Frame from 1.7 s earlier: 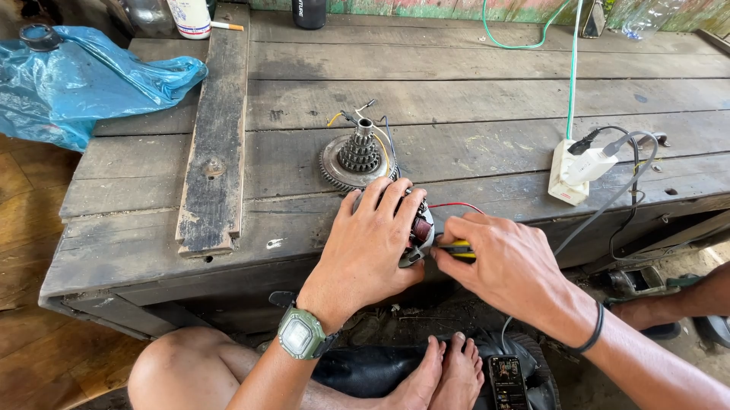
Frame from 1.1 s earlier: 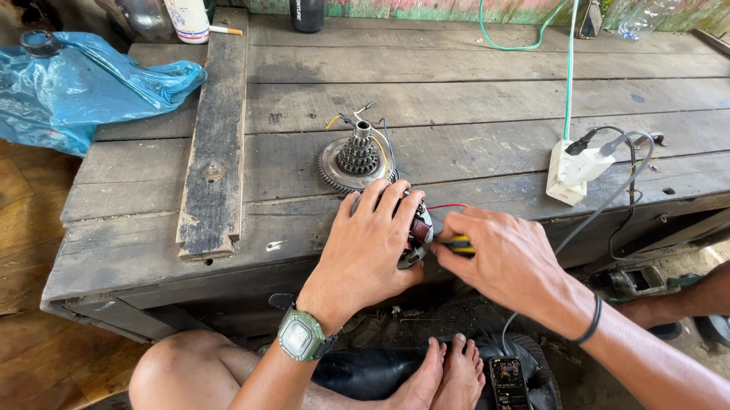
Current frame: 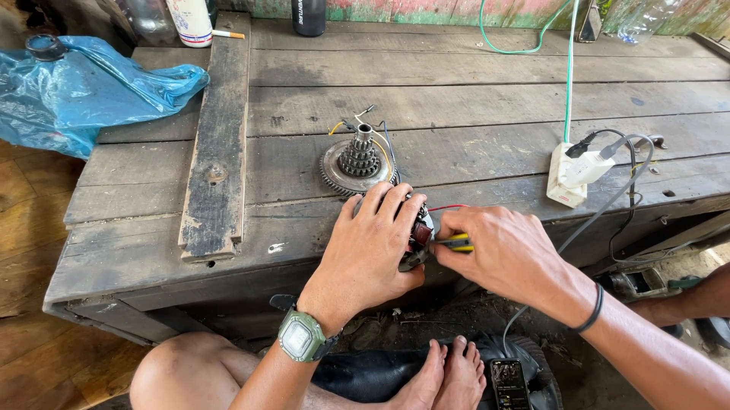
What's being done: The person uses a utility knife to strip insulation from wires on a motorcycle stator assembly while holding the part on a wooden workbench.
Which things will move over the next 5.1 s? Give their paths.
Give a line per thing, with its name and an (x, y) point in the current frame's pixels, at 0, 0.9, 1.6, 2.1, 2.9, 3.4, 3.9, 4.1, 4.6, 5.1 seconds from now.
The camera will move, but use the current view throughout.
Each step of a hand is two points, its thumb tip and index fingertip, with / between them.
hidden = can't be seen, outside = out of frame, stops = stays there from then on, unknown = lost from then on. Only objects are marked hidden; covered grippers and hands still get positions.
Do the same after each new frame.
yellow utility knife: (459, 241) (459, 246) (461, 248) (461, 243) (465, 247) (472, 248) (456, 255) (451, 250) (449, 257) (450, 255)
round stator with copper coils and wires: (408, 232) (412, 231) (413, 231) (413, 231) (414, 231) (425, 230) stops
left hand: (418, 268)/(420, 198) (417, 270)/(421, 198) (418, 270)/(422, 198) (418, 272)/(423, 198) (421, 265)/(424, 197) (434, 261)/(418, 192) (438, 259)/(417, 190) (437, 261)/(418, 191) stops
right hand: (436, 251)/(450, 246) (438, 256)/(455, 251) (439, 258)/(455, 251) (439, 249)/(456, 248) (444, 254)/(464, 244) (465, 256)/(474, 254) (456, 266)/(461, 255) (456, 262)/(462, 255) (454, 267)/(459, 260) (455, 266)/(461, 262)

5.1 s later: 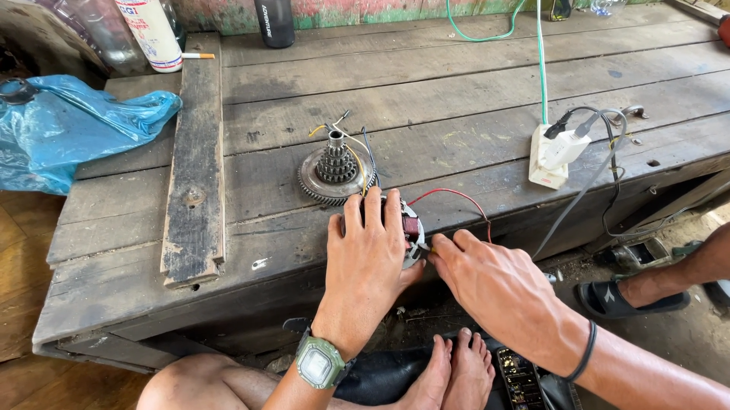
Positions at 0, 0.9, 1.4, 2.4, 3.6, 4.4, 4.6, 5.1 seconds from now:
yellow utility knife: (431, 252) (435, 244) (435, 241) (430, 236) (437, 234) (439, 234) (440, 239) (439, 244)
right hand: (438, 262)/(444, 257) (441, 254)/(449, 249) (440, 252)/(449, 248) (431, 244)/(441, 237) (432, 242)/(440, 235) (434, 241)/(442, 237) (432, 246)/(444, 242) (433, 252)/(444, 246)

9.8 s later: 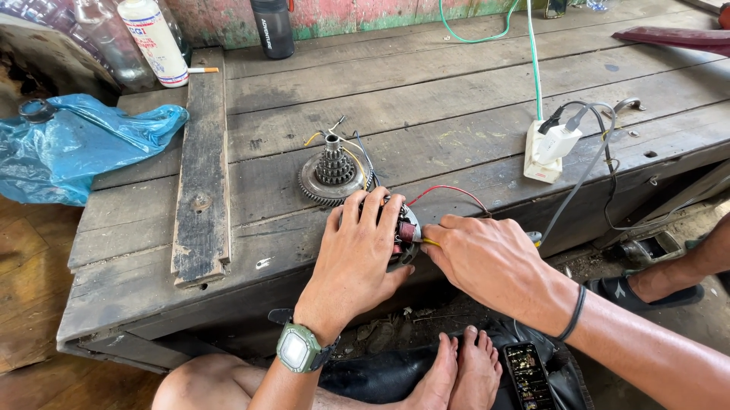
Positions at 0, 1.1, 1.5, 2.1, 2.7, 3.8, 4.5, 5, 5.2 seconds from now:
yellow utility knife: (431, 241) (466, 258) (466, 246) (457, 256) (433, 244) (430, 256) (425, 243) (426, 249) (428, 248)
round stator with copper coils and wires: (398, 235) (384, 233) (383, 219) (371, 208) (371, 214) (376, 210) (379, 207) stops
left hand: (407, 274)/(399, 201) (393, 276)/(399, 201) (386, 265)/(384, 187) (377, 256)/(372, 178) (382, 255)/(370, 184) (397, 248)/(363, 190) (407, 234)/(366, 194) stops
right hand: (429, 244)/(442, 255) (455, 264)/(438, 232) (453, 256)/(455, 241) (448, 272)/(443, 246) (432, 244)/(429, 233) (436, 270)/(426, 238) (436, 266)/(430, 234) (449, 279)/(432, 242) (453, 282)/(434, 241)

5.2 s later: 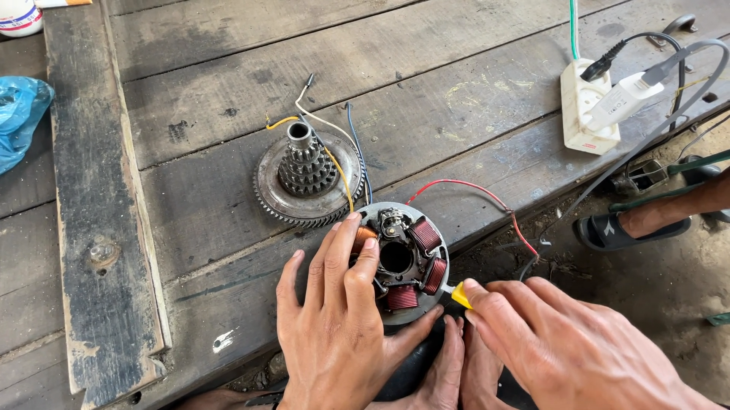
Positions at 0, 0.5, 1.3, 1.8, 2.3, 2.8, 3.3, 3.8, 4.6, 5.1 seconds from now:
right hand: (504, 347)/(473, 287) (503, 349)/(473, 288) (482, 345)/(471, 293) (496, 349)/(473, 289) (495, 353)/(471, 291) (496, 359)/(470, 294) (494, 348)/(471, 293) (491, 355)/(465, 293) (497, 342)/(473, 284) (494, 359)/(468, 297)

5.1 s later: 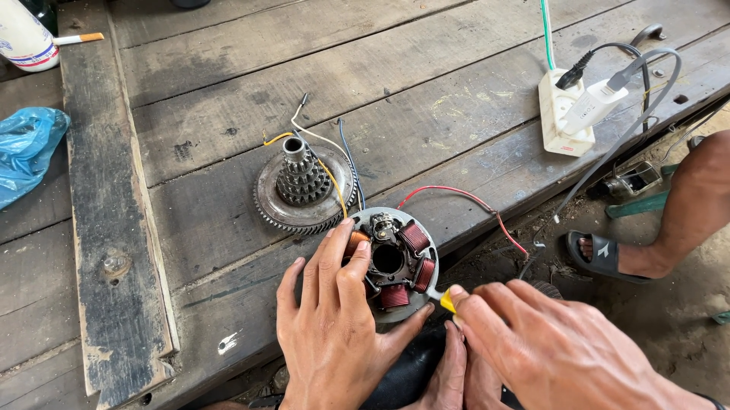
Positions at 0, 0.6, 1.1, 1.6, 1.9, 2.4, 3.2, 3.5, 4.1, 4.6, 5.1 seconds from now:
yellow utility knife: (448, 301) (454, 306) (453, 293) (453, 294) (451, 297) (453, 296) (457, 283) (460, 275) (454, 289) (452, 279) (453, 275)
right hand: (485, 355)/(458, 296) (473, 343)/(460, 298) (465, 331)/(459, 288) (463, 329)/(457, 289) (467, 338)/(457, 294) (464, 332)/(458, 291) (462, 314)/(456, 285) (464, 301)/(465, 284) (462, 318)/(460, 290) (461, 304)/(458, 280) (461, 302)/(461, 281)

